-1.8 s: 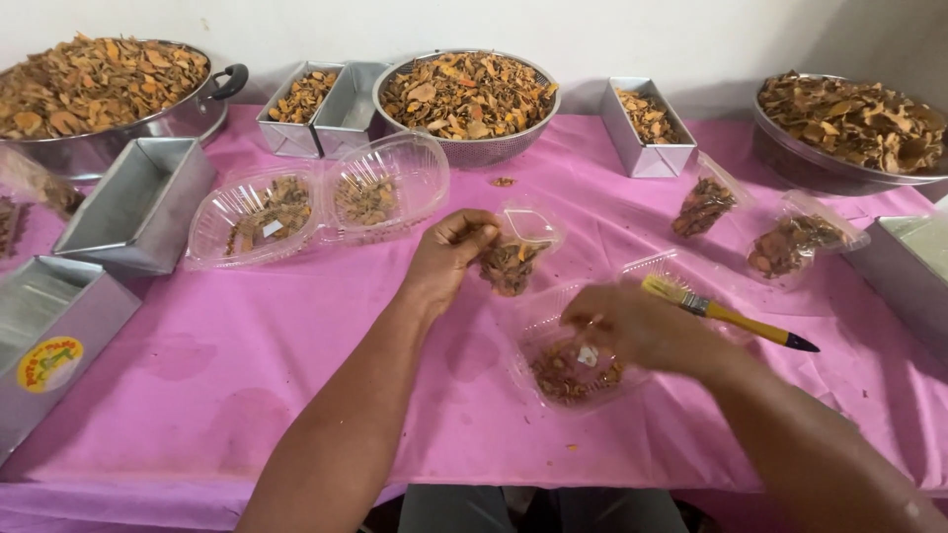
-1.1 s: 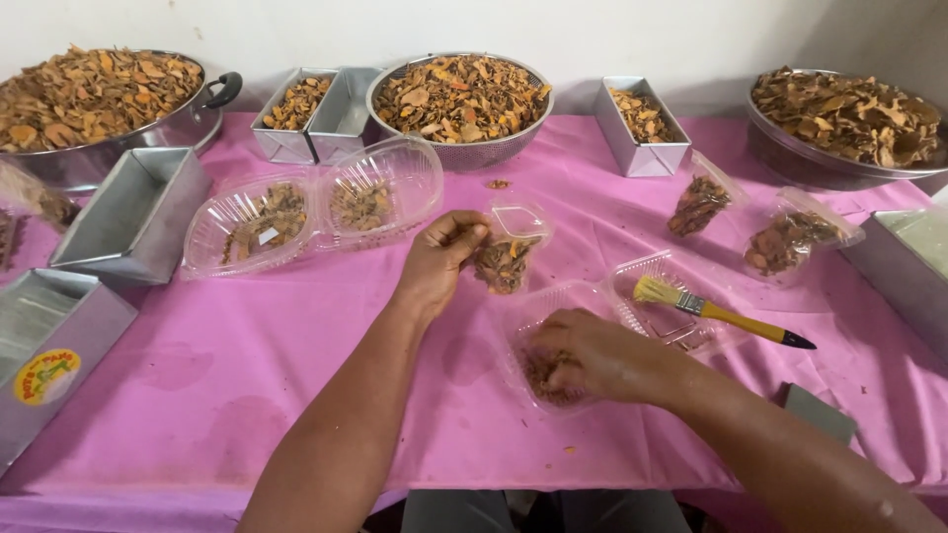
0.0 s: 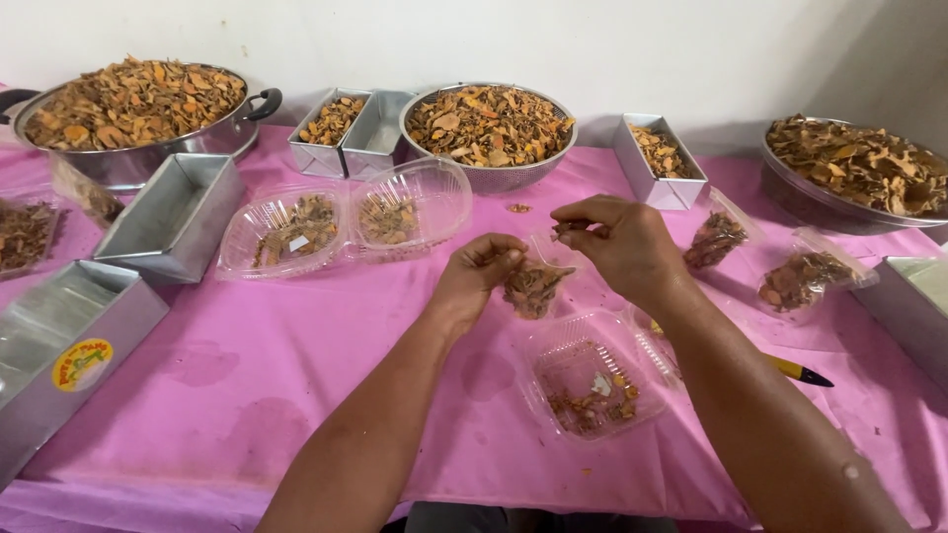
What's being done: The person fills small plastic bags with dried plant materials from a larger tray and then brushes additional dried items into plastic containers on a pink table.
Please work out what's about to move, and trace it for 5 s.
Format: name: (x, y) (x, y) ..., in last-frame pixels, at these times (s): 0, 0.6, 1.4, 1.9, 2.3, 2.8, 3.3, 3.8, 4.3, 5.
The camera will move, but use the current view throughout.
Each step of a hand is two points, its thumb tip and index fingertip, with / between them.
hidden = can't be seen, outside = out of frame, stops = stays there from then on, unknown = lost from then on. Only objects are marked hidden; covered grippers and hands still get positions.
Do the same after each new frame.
right hand: (564, 242)/(553, 215) (634, 431)/(611, 400) (609, 390)/(602, 385) (613, 385)/(602, 397) (582, 420)/(560, 430) (616, 381)/(619, 386) (578, 397)/(570, 372) (552, 414)/(539, 378) (541, 412)/(537, 409) (584, 277)/(582, 259)

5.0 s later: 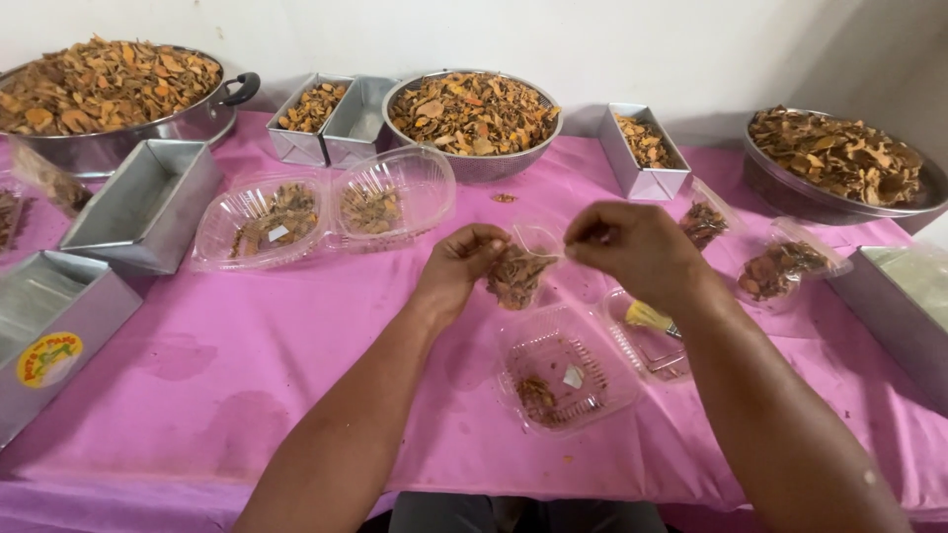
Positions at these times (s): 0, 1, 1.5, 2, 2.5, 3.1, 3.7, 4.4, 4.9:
small clear zip bag of dried slices: (520, 268) (522, 265) (521, 270) (520, 267) (522, 276) (515, 277) (516, 272) (526, 249) (527, 258)
left hand: (504, 246)/(506, 232) (503, 244)/(505, 231) (499, 246)/(499, 234) (502, 245)/(502, 232) (506, 252)/(507, 239) (507, 249)/(509, 237) (506, 249)/(511, 240) (524, 236)/(518, 213) (526, 228)/(524, 224)
right hand: (570, 264)/(569, 245) (572, 374)/(565, 364) (538, 408)/(541, 415) (553, 392)/(546, 381) (570, 227)/(565, 218) (550, 277)/(539, 258) (559, 276)/(552, 282) (543, 237)/(551, 234) (547, 236)/(552, 241)

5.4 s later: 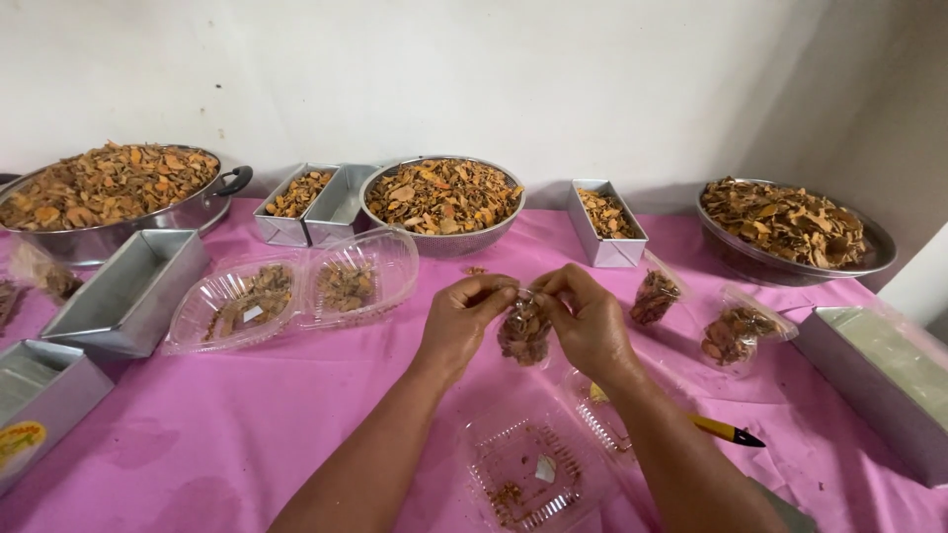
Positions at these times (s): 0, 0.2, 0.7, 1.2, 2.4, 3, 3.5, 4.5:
right hand: (537, 298)/(548, 296) (538, 300)/(545, 296) (529, 303)/(529, 294) (534, 301)/(529, 295) (534, 300)/(533, 302) (537, 297)/(536, 298) stops

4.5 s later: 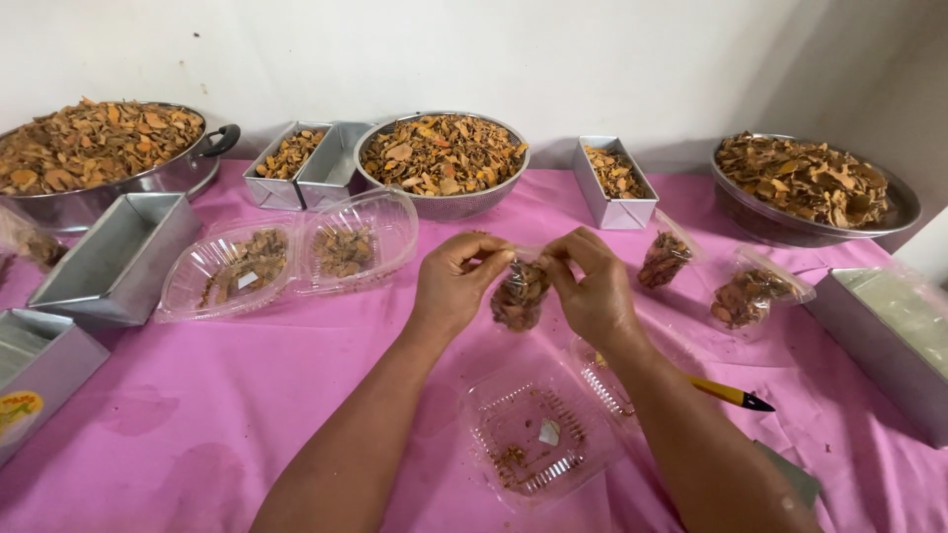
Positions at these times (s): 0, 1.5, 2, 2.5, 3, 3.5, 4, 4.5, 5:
small clear zip bag of dried slices: (520, 292) (522, 294) (547, 248) (549, 243) (619, 256) (614, 245) stops
square clear clamshell container: (575, 410) (575, 410) (575, 410) (575, 410) (575, 410) (575, 410) (575, 410) (556, 396) (465, 380)
yellow-handled paintbrush: (701, 385) (701, 385) (701, 385) (701, 385) (701, 385) (701, 385) (725, 388) (741, 388) (738, 386)
left hand: (508, 256)/(504, 245) (505, 251)/(504, 242) (510, 274)/(507, 255) (510, 267)/(500, 255) (525, 306)/(534, 300) (509, 299)/(520, 296) (553, 381)/(549, 368) (569, 436)/(581, 434) (443, 419)/(459, 390)
right hand: (543, 260)/(546, 260) (548, 254)/(549, 259) (604, 228)/(602, 228) (612, 226)/(605, 232) (628, 243)/(640, 245) (646, 295)/(661, 291) (726, 400)/(714, 376) (743, 399)/(740, 373) (744, 397)/(741, 374)

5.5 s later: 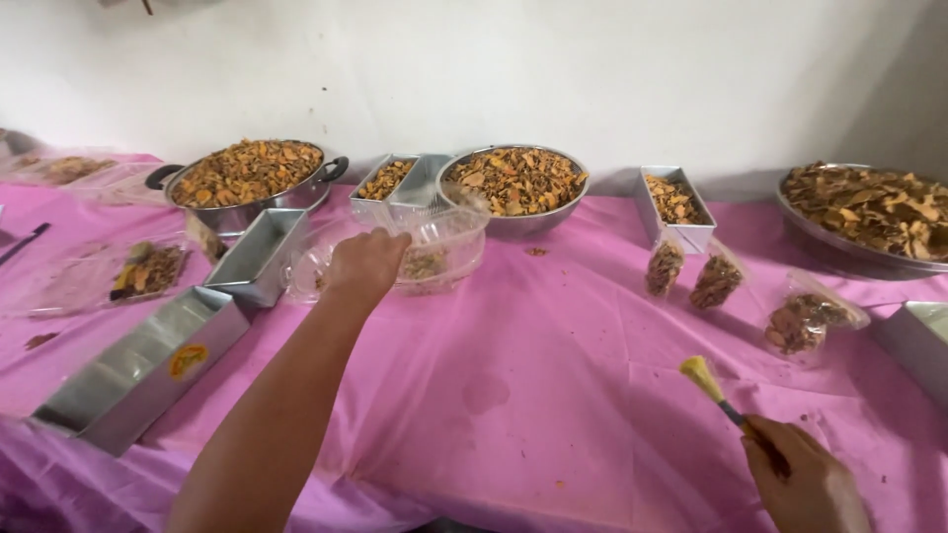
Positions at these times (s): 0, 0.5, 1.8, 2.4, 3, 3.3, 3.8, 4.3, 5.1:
square clear clamshell container: (397, 244) (382, 253) (369, 233) (378, 248) (386, 238) (393, 238) (389, 235) (359, 216) (368, 273)
yellow-handled paintbrush: (741, 422) (694, 400) (492, 326) (463, 299) (463, 299) (463, 299) (463, 299) (498, 354) (741, 496)
rounded clear clamshell container: (391, 258) (391, 258) (373, 237) (376, 250) (387, 237) (392, 242) (389, 241) (358, 241) (367, 278)
rectangular clear clamshell with dried slices: (388, 269) (388, 269) (388, 269) (388, 269) (396, 251) (388, 255) (394, 262) (416, 314) (586, 413)
left hand: (381, 262)/(398, 252) (407, 291)/(405, 274) (378, 260)/(390, 256) (372, 271)/(378, 272) (348, 236)/(385, 223) (373, 267)/(396, 248) (361, 255)/(387, 236) (334, 234)/(354, 219) (363, 305)/(389, 284)
right hand: (748, 445)/(746, 418) (705, 421)/(699, 397) (506, 338)/(490, 315) (471, 301)/(454, 292) (480, 311)/(459, 285) (474, 312)/(453, 284) (471, 303)/(454, 290) (513, 358)/(497, 352) (755, 506)/(723, 470)

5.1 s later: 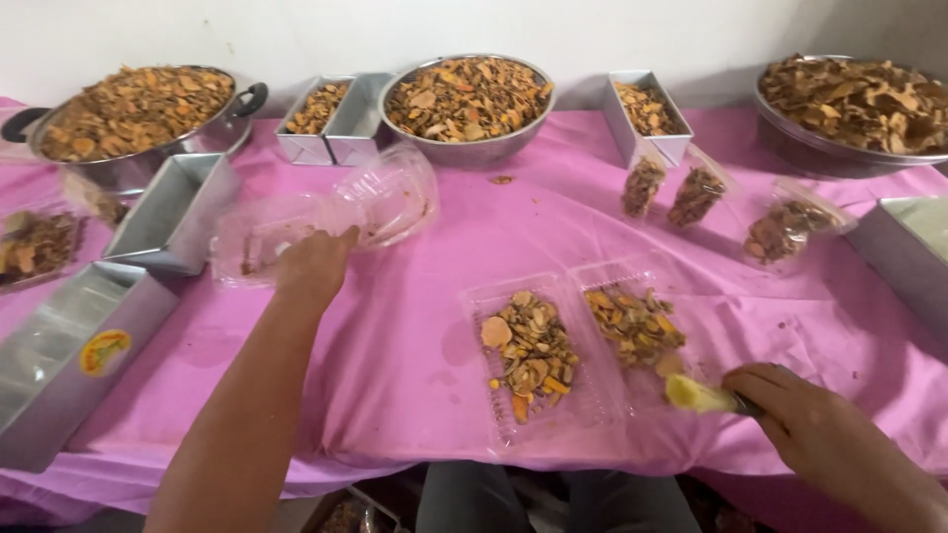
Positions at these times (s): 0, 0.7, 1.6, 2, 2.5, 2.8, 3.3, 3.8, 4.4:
yellow-handled paintbrush: (748, 406) (703, 386) (724, 416) (731, 414) (728, 417) (716, 416) (718, 308) (642, 296) (617, 299)
rectangular clear clamshell with dried slices: (579, 341) (564, 334) (565, 320) stops
left hand: (328, 257)/(353, 229) (491, 348)/(507, 310) unknown
right hand: (756, 411)/(723, 381) (689, 389)/(683, 378) (709, 425)/(681, 383) (716, 428)/(686, 381) (717, 433)/(687, 384) (705, 444)/(677, 384) (713, 330)/(702, 291) (669, 310)/(641, 291) (488, 351)/(467, 313)

